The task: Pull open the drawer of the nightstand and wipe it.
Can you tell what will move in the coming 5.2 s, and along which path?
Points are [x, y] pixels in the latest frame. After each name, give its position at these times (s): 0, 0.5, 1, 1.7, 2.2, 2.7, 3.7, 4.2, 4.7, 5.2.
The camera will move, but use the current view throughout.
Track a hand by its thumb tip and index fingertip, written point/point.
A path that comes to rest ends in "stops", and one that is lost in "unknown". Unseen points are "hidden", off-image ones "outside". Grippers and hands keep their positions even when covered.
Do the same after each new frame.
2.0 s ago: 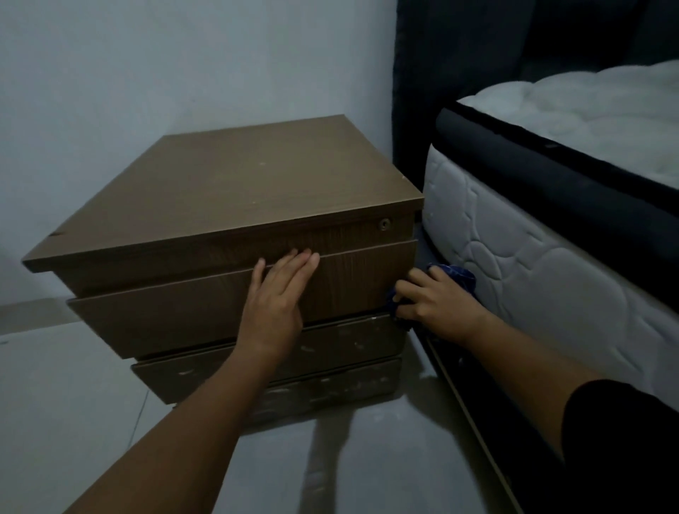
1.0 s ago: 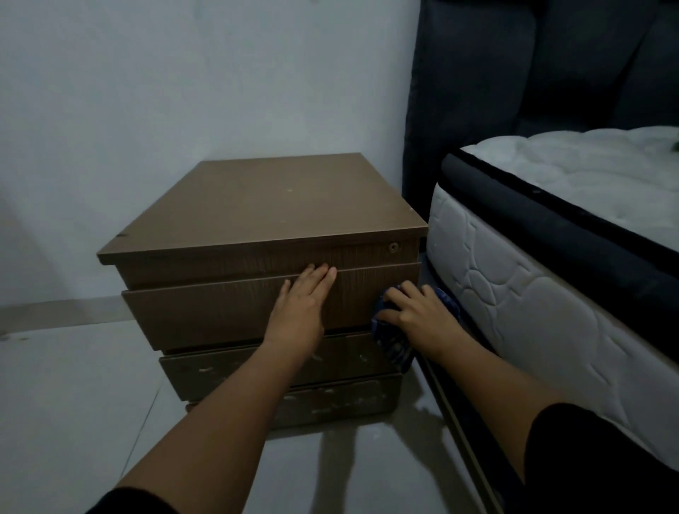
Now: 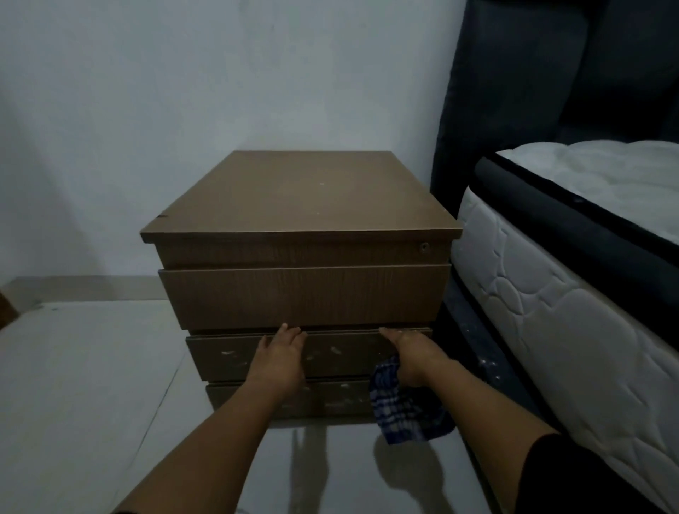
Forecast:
blue plaid rag: [406, 404] [393, 399] [405, 417] [193, 343] [182, 376] [279, 368] [455, 377] [441, 440] [405, 454] [370, 436]
brown wooden drawer: [313, 354] [311, 355] [313, 382] [296, 388] [326, 388] [314, 395] [319, 393] [311, 395] stops
left hand: [300, 364]/[303, 322] [283, 366]/[286, 325] [280, 381]/[284, 363] [154, 390]/[158, 369] [151, 380]/[158, 366] [207, 378]/[222, 367] [334, 379]/[346, 369] [293, 369]/[281, 376] [283, 379]/[277, 391] [297, 385]/[279, 382]
right hand: [399, 378]/[381, 324] [384, 365]/[371, 323] [388, 375]/[386, 358] [196, 331]/[181, 303] [189, 387]/[172, 361] [283, 383]/[268, 355] [461, 385]/[457, 351] [428, 402]/[451, 378] [390, 402]/[411, 400] [362, 388]/[376, 393]

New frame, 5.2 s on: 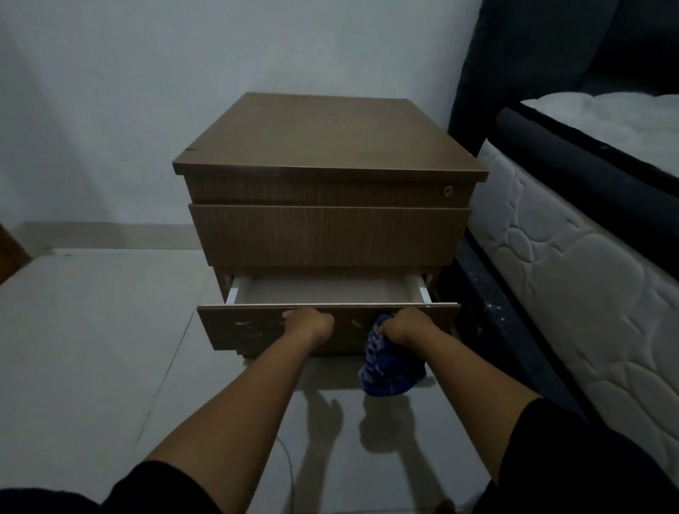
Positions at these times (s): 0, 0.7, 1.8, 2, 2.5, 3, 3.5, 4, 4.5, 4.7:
blue plaid rag: [389, 362] [389, 336] [253, 269] [256, 272] [292, 271] [364, 274] [436, 277] [481, 294] [313, 287] [274, 267]
brown wooden drawer: [333, 329] [330, 303] [327, 294] stops
left hand: [322, 318]/[303, 317] [315, 311]/[284, 287] [189, 283]/[214, 283] [192, 290]/[216, 293] [211, 282]/[228, 288] [281, 278]/[269, 283] [338, 291]/[318, 285] [341, 293]/[320, 287] [227, 280]/[235, 293] [199, 280]/[215, 291]
right hand: [383, 321]/[394, 328] [378, 302]/[404, 293] [239, 310]/[219, 288] [245, 317]/[227, 301] [279, 308]/[264, 303] [352, 314]/[332, 300] [417, 310]/[404, 298] [439, 305]/[426, 291] [321, 307]/[300, 294] [256, 301]/[245, 297]

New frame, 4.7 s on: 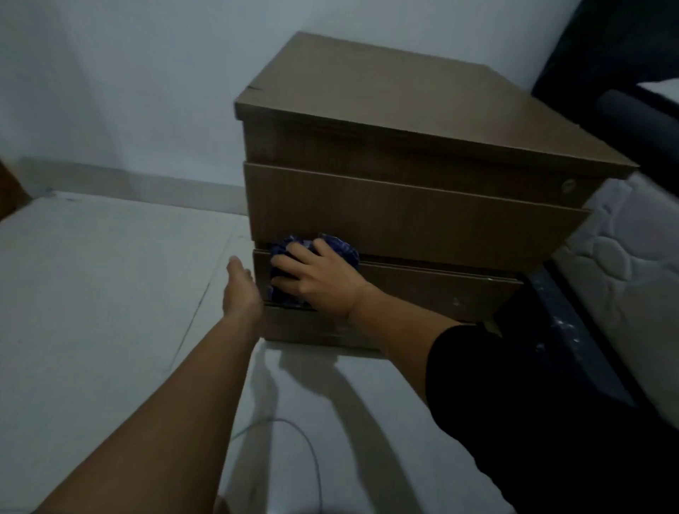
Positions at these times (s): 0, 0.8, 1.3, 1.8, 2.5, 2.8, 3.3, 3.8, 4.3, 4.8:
blue plaid rag: [327, 250] [355, 275] [459, 288] [490, 300] [308, 260] [328, 283] [411, 291] [501, 300] [484, 360] [437, 384]
left hand: [238, 256]/[250, 270] [259, 263]/[270, 280] [302, 268]/[292, 277] [298, 263]/[288, 277] [210, 274]/[222, 279] [241, 264]/[264, 275] [323, 271]/[314, 288] [344, 284]/[318, 295] [354, 320]/[342, 311] [347, 333]/[330, 307]
right hand: [304, 289]/[289, 282] [343, 318]/[321, 305] [443, 326]/[420, 312] [461, 327]/[439, 310] [297, 300]/[283, 296] [313, 317]/[292, 314] [401, 323]/[375, 324] [491, 330]/[471, 331] [474, 343]/[451, 336] [436, 358]/[427, 314]

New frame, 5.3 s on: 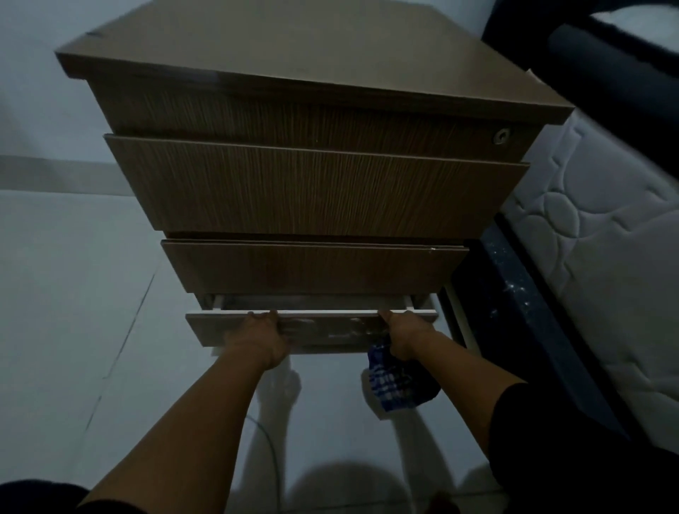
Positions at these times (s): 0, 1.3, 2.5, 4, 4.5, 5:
blue plaid rag: [398, 379] [228, 335] [368, 377] [228, 324] [286, 315] [343, 305]
brown wooden drawer: [315, 329] [329, 332] [312, 333] [313, 314] stops
left hand: [284, 340]/[276, 325] [212, 344]/[193, 310] [239, 317]/[223, 320] [188, 296]/[201, 303] [195, 290]/[210, 299] [227, 288]/[225, 305]
right hand: [391, 349]/[380, 309] [238, 327]/[226, 306] [380, 349]/[384, 334] [243, 317]/[233, 319] unknown

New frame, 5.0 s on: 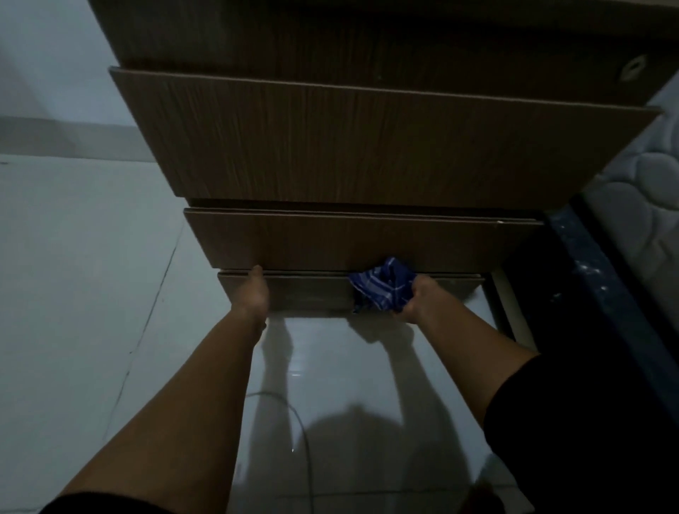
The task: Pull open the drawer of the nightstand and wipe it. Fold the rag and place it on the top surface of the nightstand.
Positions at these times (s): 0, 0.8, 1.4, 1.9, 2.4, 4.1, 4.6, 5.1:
blue plaid rag: [383, 285] [475, 284] [284, 328] [260, 302] [283, 303] [471, 310] [472, 308] [458, 251]
left hand: [257, 264]/[254, 281] [310, 268]/[302, 282] [220, 260]/[228, 276] [203, 270]/[228, 287] [238, 269]/[256, 287] [389, 318]/[377, 317] [443, 263]/[437, 256] [419, 249]/[385, 195]
right hand: [391, 284]/[380, 282] [496, 290]/[478, 278] [308, 318]/[293, 324] [261, 293]/[248, 298] [285, 295]/[270, 299] [492, 306]/[476, 301] [498, 294]/[474, 253] [511, 202]/[506, 193]

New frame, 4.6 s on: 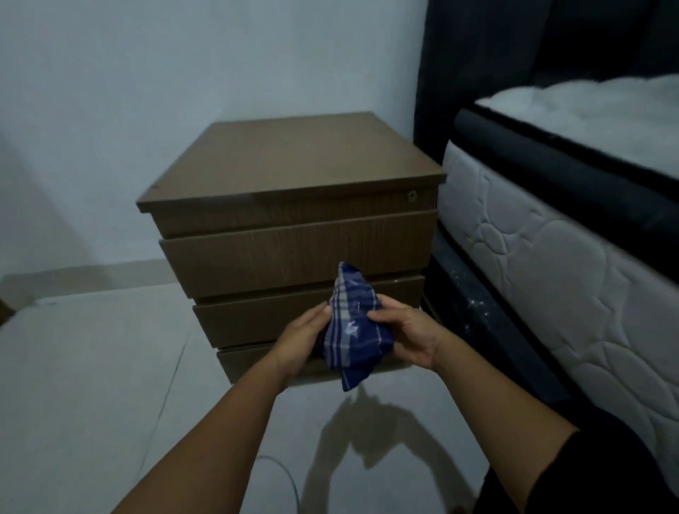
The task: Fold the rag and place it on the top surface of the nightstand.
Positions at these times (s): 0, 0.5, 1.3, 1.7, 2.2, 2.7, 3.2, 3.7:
blue plaid rag: [353, 329] [332, 297] [322, 288] [304, 308] [315, 315] [281, 267] [203, 141] [216, 167]
left hand: [332, 306]/[338, 305] [306, 298]/[294, 276] [302, 290]/[315, 277] [280, 285]/[297, 285] [278, 280]/[302, 284] [255, 255]/[226, 235] [175, 126]/[179, 126] [187, 174]/[186, 159]
right hand: [364, 318]/[349, 298] [351, 269]/[347, 266] [348, 273]/[333, 246] [314, 309]/[305, 289] [313, 277]/[317, 288] [287, 237]/[294, 226] [228, 123]/[237, 103] [199, 174]/[210, 161]

